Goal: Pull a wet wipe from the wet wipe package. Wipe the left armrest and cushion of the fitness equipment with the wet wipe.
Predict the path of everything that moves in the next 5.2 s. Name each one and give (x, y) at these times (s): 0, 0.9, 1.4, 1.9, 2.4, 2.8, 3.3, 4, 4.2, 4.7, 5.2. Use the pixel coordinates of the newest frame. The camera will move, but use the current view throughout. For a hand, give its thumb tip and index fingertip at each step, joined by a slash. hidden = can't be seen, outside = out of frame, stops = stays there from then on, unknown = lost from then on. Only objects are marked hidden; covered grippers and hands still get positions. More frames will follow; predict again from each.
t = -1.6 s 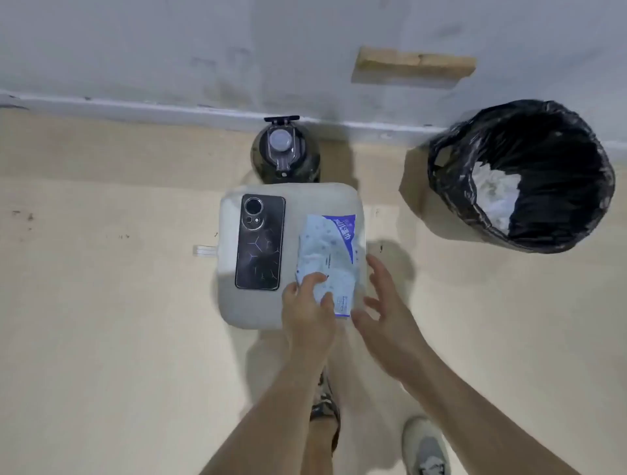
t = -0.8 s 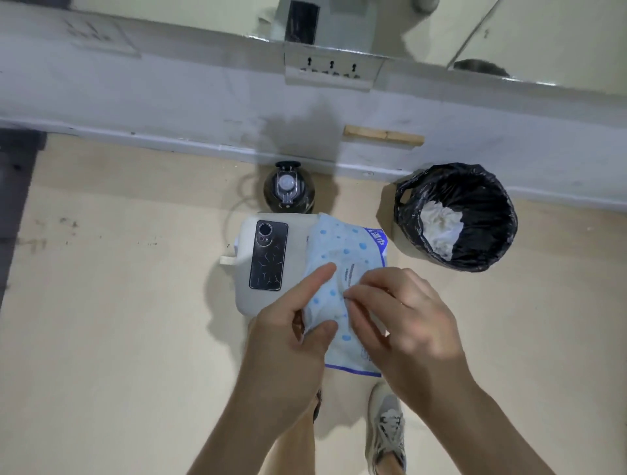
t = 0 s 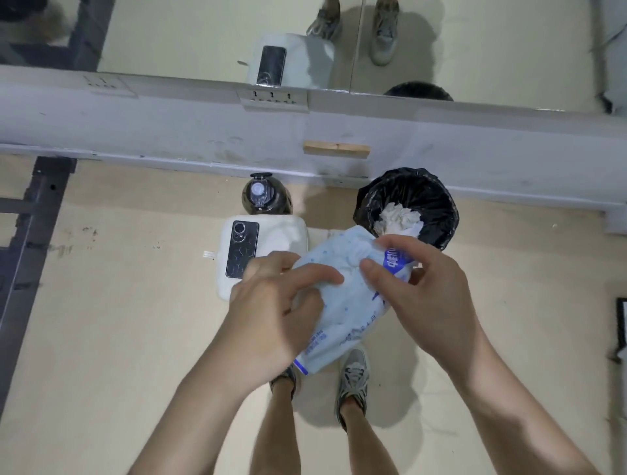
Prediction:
light blue wet wipe package: (345, 297) (348, 327) (324, 320) (315, 324) (324, 319) (317, 297) (309, 301) (304, 277) (298, 286) (285, 286) (270, 252)
white wet wipe: hidden hidden (299, 299) (283, 285) (292, 279) (227, 286) hidden hidden hidden hidden hidden
left hand: (311, 294)/(344, 275) (328, 305)/(325, 321) (279, 297)/(284, 299) (271, 288)/(273, 290) (279, 283)/(282, 271) (215, 293)/(228, 281) (286, 270)/(280, 266) (268, 275)/(270, 269) (275, 275)/(254, 257) (269, 282)/(266, 271) (249, 273)/(252, 253)
right hand: (362, 262)/(371, 245) (360, 285)/(364, 280) (336, 284)/(316, 286) (285, 298)/(290, 285) (297, 280)/(298, 276) (311, 273)/(304, 260) (293, 268)/(298, 235) (293, 238)/(290, 228) (280, 240)/(292, 220) (262, 276)/(259, 272) (251, 266)/(260, 259)

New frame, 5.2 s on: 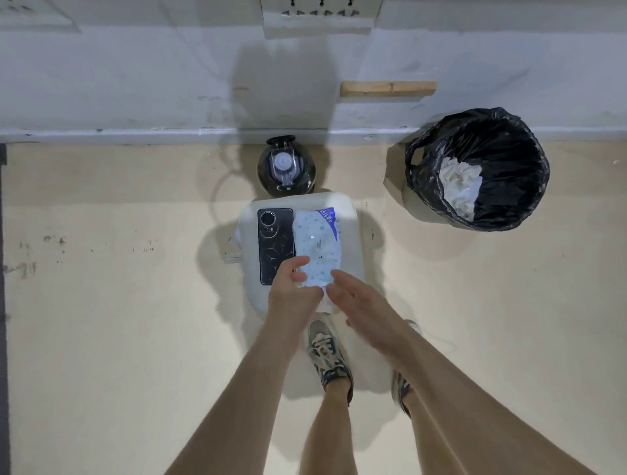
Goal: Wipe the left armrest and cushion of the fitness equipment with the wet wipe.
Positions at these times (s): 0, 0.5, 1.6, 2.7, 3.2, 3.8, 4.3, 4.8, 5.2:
left hand: (316, 292)/(311, 260) (340, 280)/(346, 281) unknown
right hand: (327, 288)/(328, 271) (425, 285)/(422, 295) unknown

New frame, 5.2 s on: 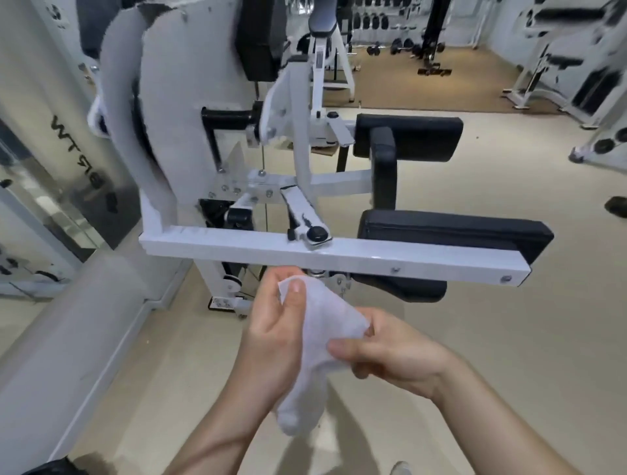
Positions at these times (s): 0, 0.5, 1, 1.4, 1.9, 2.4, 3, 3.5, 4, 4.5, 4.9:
white wet wipe: (315, 343) (468, 223) (377, 205) (400, 165) (368, 230) (456, 209) (457, 222) (480, 219) (492, 210) (498, 208) (396, 204)
left hand: (300, 279)/(307, 281) (416, 219)/(427, 207) (363, 184)/(368, 178) (379, 162)/(391, 152) (385, 214)/(384, 203) (408, 204)/(402, 225) (417, 198)/(409, 212) (449, 211)/(437, 206) (463, 216)/(443, 206) (458, 221)/(446, 201) (429, 201)/(415, 196)
right hand: (326, 345)/(319, 334) (474, 191)/(468, 183) (378, 220)/(362, 192) (422, 175)/(397, 160) (375, 230)/(352, 209) (460, 215)/(455, 227) (458, 234)/(440, 209) (509, 244)/(465, 220) (517, 213)/(465, 209) (517, 207)/(479, 207) (408, 206)/(385, 205)

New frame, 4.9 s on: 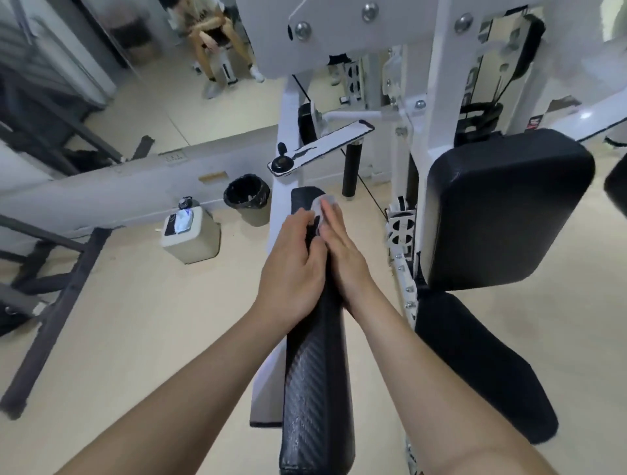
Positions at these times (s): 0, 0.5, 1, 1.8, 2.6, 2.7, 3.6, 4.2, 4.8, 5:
white wet wipe: (321, 208) (329, 219) (307, 258) (304, 195) (296, 316) (291, 348) (310, 328) (306, 372) (325, 423) (319, 304)
left hand: (317, 236)/(325, 216) (303, 227)/(313, 203) (260, 276)/(276, 241) (327, 224)/(302, 181) (341, 357)/(303, 286) (338, 394)/(301, 320) (264, 418)/(263, 360) (267, 415)/(283, 399) (274, 410)/(294, 358) (290, 387)/(303, 346)
right hand: (315, 218)/(315, 197) (324, 235)/(324, 207) (286, 295)/(271, 291) (346, 222)/(321, 194) (331, 308)/(318, 277) (331, 345)/(319, 309) (289, 293)/(331, 266) (281, 366)/(310, 322) (299, 389)/(326, 330) (306, 258)/(329, 244)

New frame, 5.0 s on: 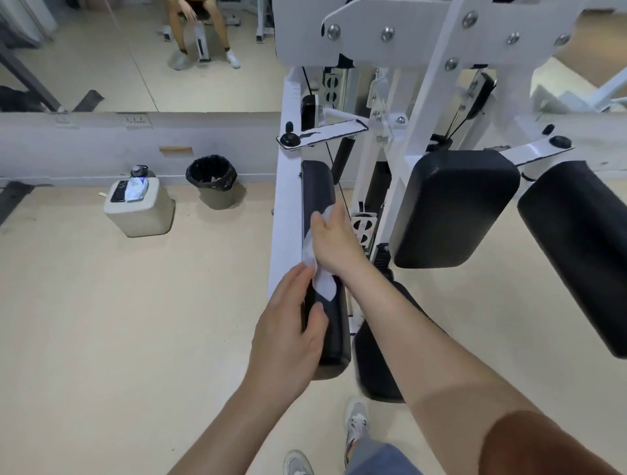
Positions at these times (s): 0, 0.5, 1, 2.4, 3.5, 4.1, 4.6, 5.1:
white wet wipe: (319, 257) (468, 175) (437, 180) (499, 158) (473, 180) (417, 248) (424, 246) (445, 241)
left hand: (313, 300)/(327, 269) (398, 238)/(403, 208) (445, 186)/(459, 173) (473, 173)/(479, 158) (472, 141)/(464, 121) (413, 231)/(395, 217) (420, 229)/(393, 218) (418, 245)/(413, 246)
right hand: (318, 215)/(333, 210) (480, 167)/(470, 141) (439, 165)/(442, 161) (505, 170)/(508, 158) (472, 147)/(450, 140) (473, 237)/(458, 216) (434, 246)/(421, 246) (467, 235)/(469, 243)

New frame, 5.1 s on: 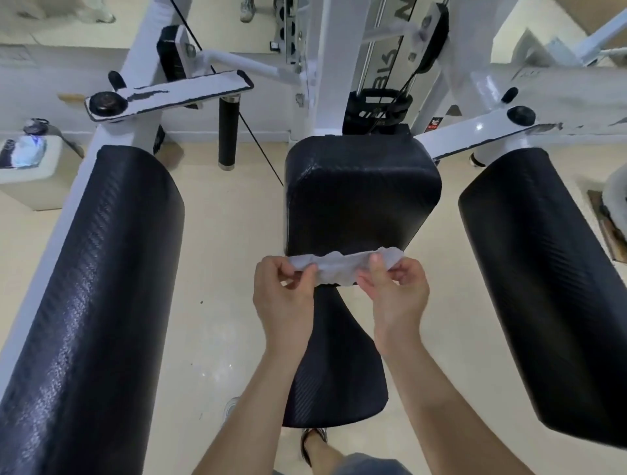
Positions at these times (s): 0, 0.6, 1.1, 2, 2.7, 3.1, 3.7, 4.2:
white wet wipe: (345, 264) (393, 237) (393, 219) (343, 283) (325, 325) (322, 360) (309, 363) (298, 369)
left hand: (309, 269)/(297, 275) (382, 237)/(393, 226) (392, 230)/(396, 209) (323, 282)/(329, 280) (291, 311)/(291, 320) (295, 372)/(297, 347) (272, 382)/(276, 366) (265, 388)/(277, 387)
right hand: (376, 255)/(379, 266) (423, 231)/(400, 230) (441, 193)/(427, 173) (387, 263)/(350, 262) (352, 317)/(357, 311) (343, 368)/(353, 346) (292, 348)/(312, 334) (278, 362)/(293, 334)

